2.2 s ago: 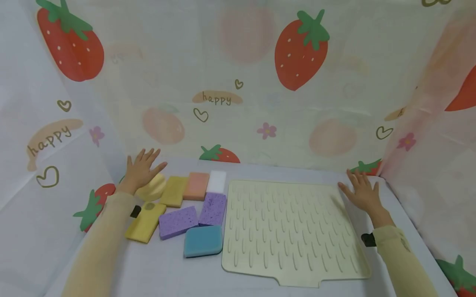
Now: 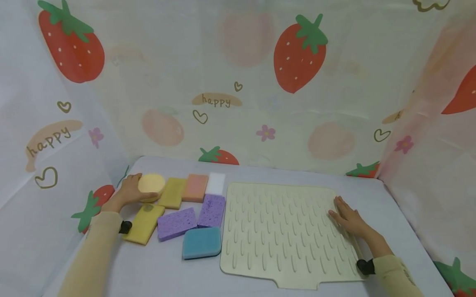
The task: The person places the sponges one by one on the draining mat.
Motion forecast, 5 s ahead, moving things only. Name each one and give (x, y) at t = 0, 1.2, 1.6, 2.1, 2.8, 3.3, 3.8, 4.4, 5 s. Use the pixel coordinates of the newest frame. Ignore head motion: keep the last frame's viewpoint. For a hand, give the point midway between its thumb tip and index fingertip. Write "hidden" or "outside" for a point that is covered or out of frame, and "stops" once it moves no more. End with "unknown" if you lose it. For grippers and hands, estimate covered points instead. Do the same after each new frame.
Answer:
round pale yellow sponge: (151, 186) (171, 175) (191, 173) (204, 174) (224, 179) (233, 183) (236, 185) (237, 188) (243, 190)
left hand: (153, 181) (171, 172) (189, 169) (202, 171) (221, 175) (230, 178) (232, 180) (234, 183) (240, 185)

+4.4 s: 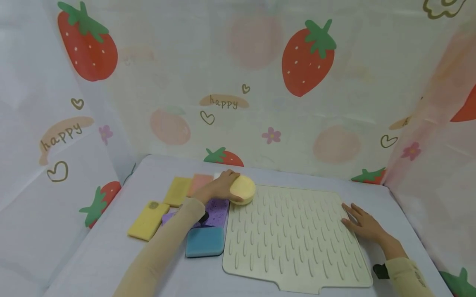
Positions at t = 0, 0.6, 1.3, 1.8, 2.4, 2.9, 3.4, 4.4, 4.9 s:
left hand: (239, 184) (244, 186) (243, 187) (239, 184) (228, 186) (211, 190) (193, 194) (164, 207) (160, 210)

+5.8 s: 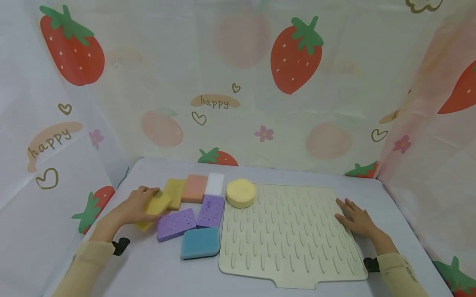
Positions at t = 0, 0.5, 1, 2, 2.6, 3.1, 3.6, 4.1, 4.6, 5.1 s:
yellow sponge with dark spot: (154, 210) (176, 206) (190, 205) (222, 210) (237, 216) (242, 221) stops
left hand: (163, 199) (183, 196) (197, 196) (228, 202) (241, 209) (246, 214) (246, 215) (246, 215) (239, 211) (226, 202)

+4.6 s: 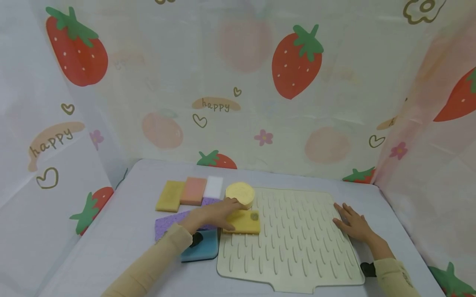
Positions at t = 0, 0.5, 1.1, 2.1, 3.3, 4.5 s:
plain yellow rectangular sponge: (170, 196) (170, 196) (170, 196) (176, 193) (173, 187) (199, 187)
left hand: (239, 214) (225, 204) (202, 191) (178, 190) (171, 186) (198, 185)

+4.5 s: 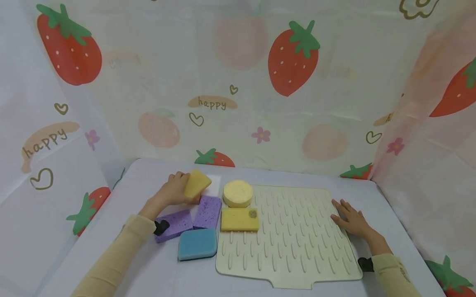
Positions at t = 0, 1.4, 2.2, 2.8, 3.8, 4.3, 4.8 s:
plain yellow rectangular sponge: (196, 186) (227, 209) (240, 230) (242, 239) (241, 248) stops
left hand: (195, 184) (223, 204) (235, 224) (237, 233) (238, 242) (236, 241) (234, 238)

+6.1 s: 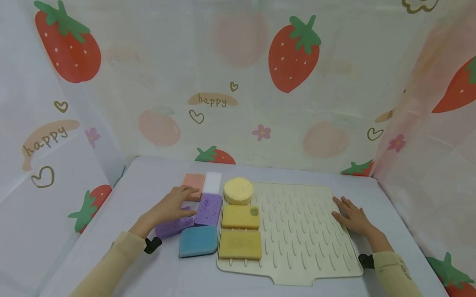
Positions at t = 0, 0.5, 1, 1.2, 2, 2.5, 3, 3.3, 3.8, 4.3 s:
purple rectangular sponge: (175, 224) (175, 224) (175, 224) (176, 222) (175, 213) (191, 203) (213, 200) (226, 199) (250, 196) (262, 196)
left hand: (198, 198) (191, 197) (186, 207) (184, 212) (181, 206) (197, 198) (217, 195) (229, 195) (249, 191) (260, 190)

